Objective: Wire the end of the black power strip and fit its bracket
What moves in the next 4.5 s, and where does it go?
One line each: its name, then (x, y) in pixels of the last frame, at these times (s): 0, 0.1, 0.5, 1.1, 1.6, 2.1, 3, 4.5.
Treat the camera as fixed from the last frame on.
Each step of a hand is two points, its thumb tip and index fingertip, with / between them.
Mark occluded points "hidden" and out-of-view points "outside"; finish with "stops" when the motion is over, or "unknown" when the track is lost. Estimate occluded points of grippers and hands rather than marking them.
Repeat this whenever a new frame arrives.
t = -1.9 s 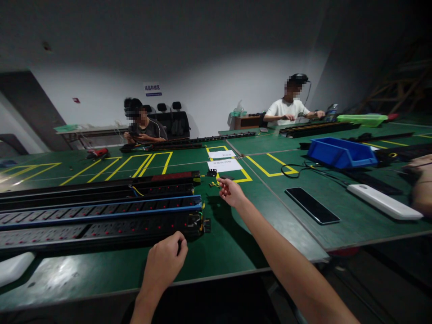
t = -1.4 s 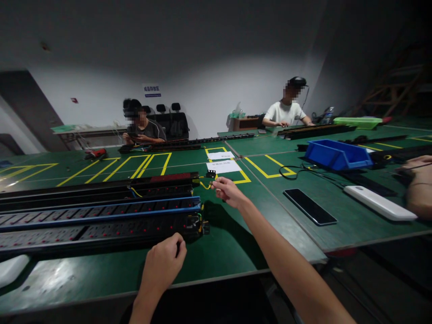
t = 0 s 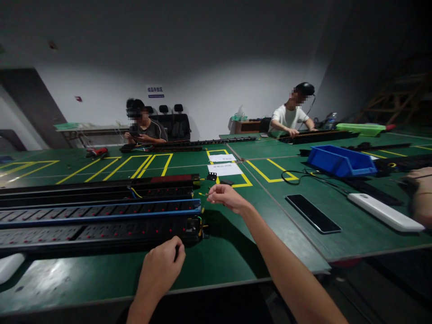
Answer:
short yellow-green wire: (203, 193) (202, 189) (209, 189) (210, 193) (205, 185) (205, 191) (206, 198) (212, 190)
right hand: (209, 195)/(211, 192) (210, 191)/(213, 190) (211, 189)/(219, 190) (212, 187)/(224, 189) (210, 187)/(222, 189) (211, 187)/(222, 189) (210, 189)/(219, 191) (214, 189)/(213, 186)

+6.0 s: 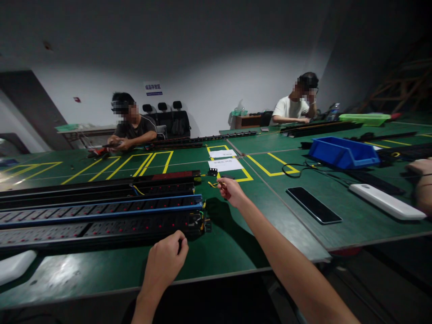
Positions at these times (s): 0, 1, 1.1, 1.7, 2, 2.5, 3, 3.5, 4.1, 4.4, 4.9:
short yellow-green wire: (213, 185) (202, 196) (202, 197) (203, 201) (204, 200) (203, 199) (203, 200) (204, 200) (205, 197) (215, 189) (213, 191)
right hand: (218, 181)/(219, 181) (205, 193)/(203, 194) (204, 194)/(202, 194) (205, 200)/(203, 200) (205, 201)/(204, 195) (204, 203)/(203, 198) (205, 203)/(204, 197) (204, 203)/(204, 198) (209, 197)/(213, 201) (220, 189)/(221, 191) (238, 176)/(233, 174)

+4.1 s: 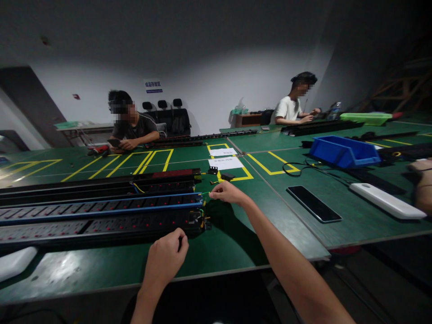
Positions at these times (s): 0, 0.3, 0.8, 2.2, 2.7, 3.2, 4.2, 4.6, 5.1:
short yellow-green wire: (205, 195) (215, 187) (214, 190) (214, 190) (214, 190) (214, 190) (214, 190) (214, 190) (201, 193)
small black plastic cover: (226, 177) (226, 177) (226, 177) hidden hidden hidden (249, 180) (245, 181) (245, 181)
right hand: (210, 195)/(213, 199) (221, 187)/(221, 190) (238, 175)/(234, 172) (239, 178)/(238, 174) (231, 180)/(229, 183) (233, 177)/(231, 177) (229, 184)/(226, 183) (225, 179)/(224, 177) (207, 196)/(208, 194)

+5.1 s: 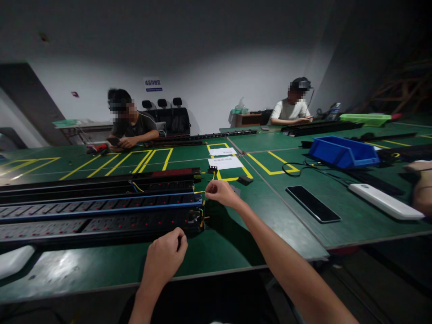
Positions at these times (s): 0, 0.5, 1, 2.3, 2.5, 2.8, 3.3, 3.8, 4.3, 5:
short yellow-green wire: (200, 193) (201, 194) (207, 189) (210, 181) (208, 181) (205, 181) (208, 179) (205, 183) stops
left hand: (182, 238)/(183, 243) (182, 238)/(182, 243) (182, 238)/(182, 244) (183, 237)/(183, 243) (183, 231)/(184, 237) (198, 189)/(197, 188) (211, 180)/(209, 183) (207, 188)/(202, 186) (207, 189)/(205, 187) (203, 187)/(202, 188)
right hand: (207, 195)/(207, 194) (206, 194)/(208, 193) (214, 187)/(215, 187) (215, 182)/(215, 181) (212, 181)/(214, 179) (210, 181)/(213, 179) (208, 182)/(210, 180) (206, 187)/(207, 183) stops

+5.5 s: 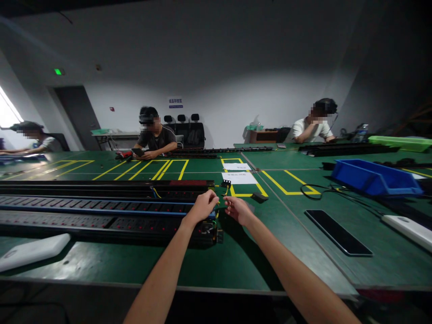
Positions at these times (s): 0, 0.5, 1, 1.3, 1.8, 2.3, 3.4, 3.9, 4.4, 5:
short yellow-green wire: (218, 199) (212, 194) (211, 190) (207, 190) (208, 192) (211, 194) (216, 202) (216, 208) stops
left hand: (219, 198)/(217, 201) (213, 187)/(209, 193) (215, 191)/(210, 193) (215, 193)/(210, 191) (218, 199)/(214, 196) (217, 203)/(215, 198) (217, 209)/(217, 207) (218, 210)/(214, 207) (218, 204)/(217, 209) (218, 203)/(217, 207)
right hand: (224, 198)/(225, 199) (224, 199)/(225, 199) (224, 199)/(225, 199) (224, 199)/(224, 200) (224, 200)/(224, 200) (224, 199)/(224, 199) (223, 200)/(224, 200) (223, 200)/(224, 200) (222, 201)/(222, 201) (222, 204)/(221, 208)

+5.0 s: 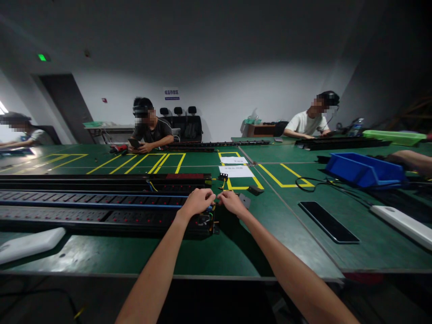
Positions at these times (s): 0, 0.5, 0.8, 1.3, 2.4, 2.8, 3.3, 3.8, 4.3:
left hand: (214, 196)/(214, 200) (214, 197)/(214, 201) (208, 188)/(208, 195) (205, 195)/(209, 196) (208, 200)/(209, 200) stops

